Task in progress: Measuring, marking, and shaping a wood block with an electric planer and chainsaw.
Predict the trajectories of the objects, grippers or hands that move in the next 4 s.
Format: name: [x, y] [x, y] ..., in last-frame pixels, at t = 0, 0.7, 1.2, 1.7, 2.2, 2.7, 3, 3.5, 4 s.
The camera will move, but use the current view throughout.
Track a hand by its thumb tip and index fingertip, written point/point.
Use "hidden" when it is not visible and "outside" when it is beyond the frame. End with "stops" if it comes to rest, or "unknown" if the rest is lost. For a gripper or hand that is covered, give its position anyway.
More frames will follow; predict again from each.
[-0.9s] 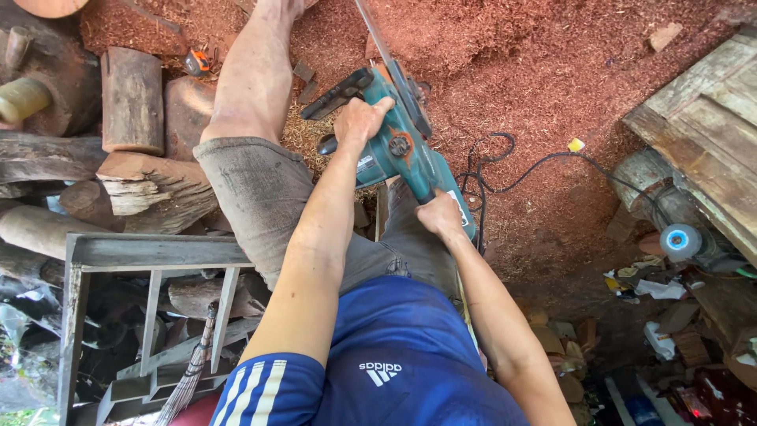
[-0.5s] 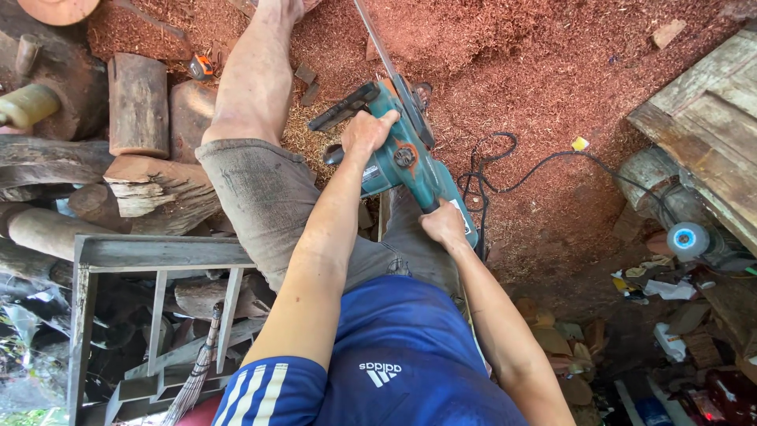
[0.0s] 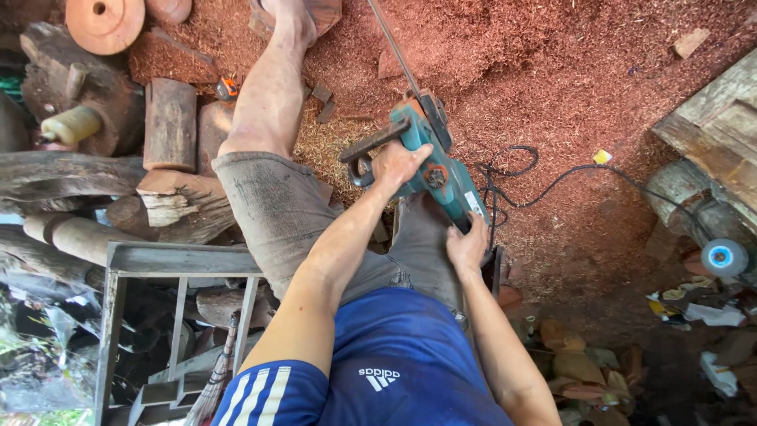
teal electric chainsaw: [425, 157] [461, 50] [453, 30] stops
reddish octagonal wood block: [315, 12] [315, 12] [315, 12] [315, 12] [300, 9] outside outside [284, 81] [458, 210]
left hand: [430, 150]/[407, 150] [484, 36]/[460, 40] [462, 79]/[456, 52] [339, 81]/[336, 80] [311, 102]/[314, 104] [295, 123]/[301, 123] [274, 131]/[279, 132] [260, 78]/[286, 72] [451, 140]/[474, 150]
right hand: [448, 230]/[467, 213] [411, 206]/[443, 195] [409, 207]/[440, 190] [388, 182]/[410, 163] [298, 16]/[313, 8] [244, 24]/outside [263, 7]/outside [270, 119]/[299, 88] [457, 293]/[534, 283]

